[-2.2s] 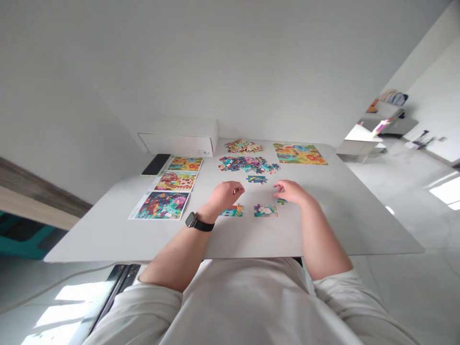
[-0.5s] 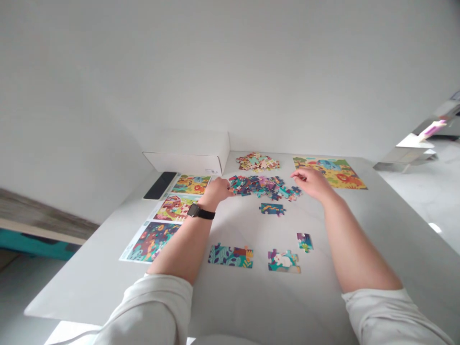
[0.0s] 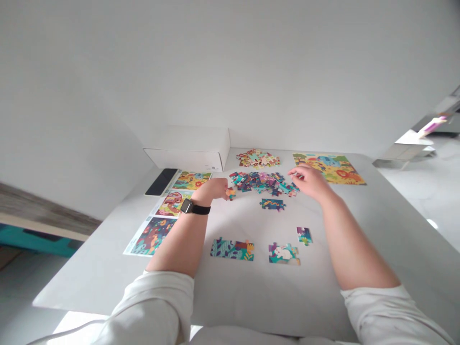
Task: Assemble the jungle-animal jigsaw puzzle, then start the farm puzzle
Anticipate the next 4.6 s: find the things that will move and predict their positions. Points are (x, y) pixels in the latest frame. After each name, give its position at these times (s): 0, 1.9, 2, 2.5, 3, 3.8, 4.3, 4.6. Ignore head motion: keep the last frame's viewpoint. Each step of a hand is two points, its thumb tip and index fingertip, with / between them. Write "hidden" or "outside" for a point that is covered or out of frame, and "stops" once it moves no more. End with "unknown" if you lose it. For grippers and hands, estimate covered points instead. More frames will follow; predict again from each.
red and teal jigsaw piece: hidden hidden hidden (228, 181) (232, 169) (253, 186) (254, 188) (254, 191)
right hand: (292, 177)/(288, 177) (277, 183)/(278, 181) (277, 182)/(278, 181) (278, 177)/(278, 178) (275, 177)/(274, 177) (256, 192)/(260, 195) (258, 188)/(258, 186) (258, 193)/(258, 190)

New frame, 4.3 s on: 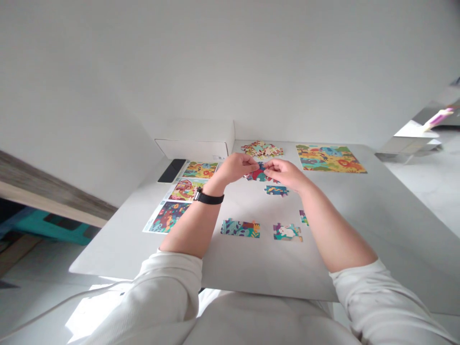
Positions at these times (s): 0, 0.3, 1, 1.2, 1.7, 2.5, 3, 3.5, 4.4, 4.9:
red and teal jigsaw piece: (259, 172) (259, 176) (238, 204) (233, 210) (232, 212) (232, 214) stops
left hand: (258, 168)/(255, 172) (259, 170)/(255, 176) (235, 203)/(234, 201) (228, 208)/(230, 207) (224, 210)/(227, 209) (225, 211)/(228, 209) (227, 218)/(230, 207) (228, 219)/(229, 209) (229, 193)/(227, 194) (236, 169)/(240, 161)
right hand: (263, 173)/(263, 171) (262, 178)/(262, 176) (242, 203)/(243, 201) (240, 210)/(238, 206) (238, 217)/(233, 210) (238, 216)/(234, 211) (235, 220)/(234, 213) (233, 227)/(233, 215) (233, 230)/(231, 213) (261, 185)/(257, 176)

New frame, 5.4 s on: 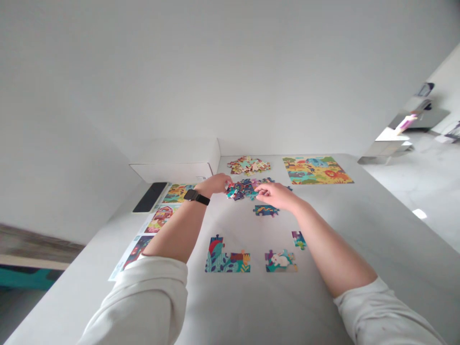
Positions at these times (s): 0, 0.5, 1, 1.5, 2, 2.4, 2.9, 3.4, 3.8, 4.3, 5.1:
dark jigsaw piece with red flower: (230, 187) (230, 181) (242, 190) (240, 195) (240, 199) (235, 203) (217, 226) (218, 232) stops
left hand: (225, 192)/(231, 185) (222, 188)/(226, 177) (234, 201)/(242, 182) (242, 202)/(239, 189) (238, 195)/(237, 200) (234, 202)/(229, 202) (215, 226)/(214, 223) (212, 230)/(214, 228) (214, 231)/(216, 226) (216, 229)/(217, 223) (217, 234)/(218, 223)
right hand: (257, 198)/(254, 194) (255, 195)/(253, 189) (247, 191)/(253, 190) (244, 198)/(249, 195) (244, 200)/(247, 198) (241, 203)/(242, 199) (230, 227)/(223, 220) (228, 234)/(220, 229) (228, 235)/(220, 230) (227, 235)/(219, 230) (226, 240)/(222, 238)

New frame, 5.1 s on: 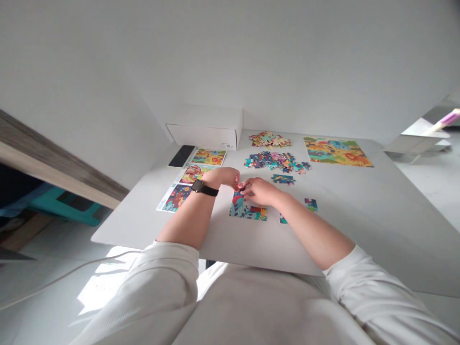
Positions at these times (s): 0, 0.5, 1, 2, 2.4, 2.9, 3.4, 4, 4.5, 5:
navy corner jigsaw piece: hidden hidden hidden hidden (255, 154) (259, 144) (272, 152) (268, 159) (253, 150) (246, 168)
left hand: (237, 192)/(237, 185) (238, 188)/(236, 185) (238, 186)/(234, 184) (245, 150)/(244, 149) (255, 162)/(252, 157) (255, 145)/(253, 143) (268, 152)/(263, 149) (262, 152)/(261, 153) (248, 153)/(245, 152) (243, 171)/(239, 170)
right hand: (245, 197)/(241, 196) (246, 200)/(242, 199) (246, 203)/(242, 201) (289, 160)/(285, 150) (285, 164)/(281, 156) (284, 165)/(279, 157) (275, 159)/(272, 155) (269, 160)/(270, 161) (275, 153)/(275, 155) (277, 154)/(276, 156)

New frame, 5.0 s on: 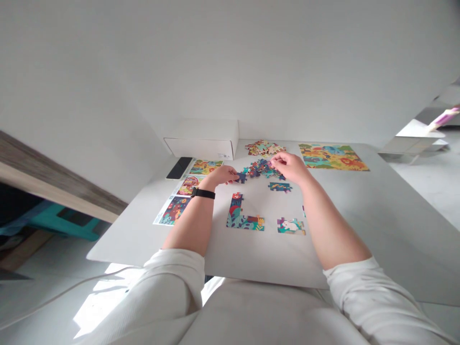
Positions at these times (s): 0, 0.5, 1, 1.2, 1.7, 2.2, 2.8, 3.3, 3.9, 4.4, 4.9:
purple edge jigsaw piece: hidden hidden hidden hidden hidden (254, 173) (265, 166) (263, 174) (260, 172) (243, 176) (239, 188)
left hand: (240, 180)/(236, 179) (240, 183)/(235, 183) (241, 170)/(241, 168) (249, 176)/(251, 168) (253, 179)/(256, 168) (255, 181)/(256, 169) (263, 168)/(263, 158) (259, 174)/(261, 170) (258, 172)/(257, 170) (238, 177)/(236, 174) (234, 188)/(234, 185)
right hand: (271, 163)/(271, 164) (271, 164)/(270, 166) (273, 163)/(271, 165) (272, 163)/(271, 165) (271, 166)/(268, 167) (270, 167)/(268, 168) (266, 165)/(267, 168) (261, 173)/(263, 175) (262, 172)/(263, 171) (257, 178)/(256, 177) (245, 193)/(238, 187)

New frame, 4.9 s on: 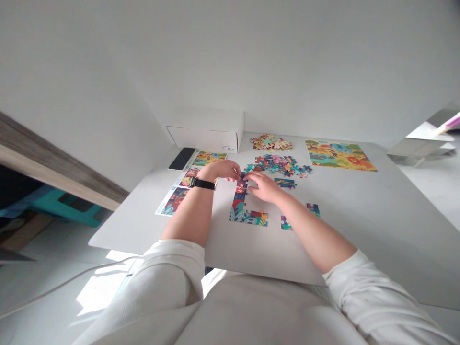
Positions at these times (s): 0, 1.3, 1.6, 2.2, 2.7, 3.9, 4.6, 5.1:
left hand: (237, 181)/(238, 179) (238, 182)/(238, 180) (241, 172)/(241, 169) (242, 177)/(242, 172) (242, 178)/(241, 172) (241, 182)/(241, 175) (248, 172)/(250, 167) (249, 172)/(250, 160)
right hand: (249, 188)/(241, 181) (248, 191)/(242, 186) (248, 191)/(243, 186) (248, 191)/(241, 186) (248, 191)/(240, 187) (286, 181)/(282, 176) (286, 187)/(283, 183) (286, 186)/(282, 183)

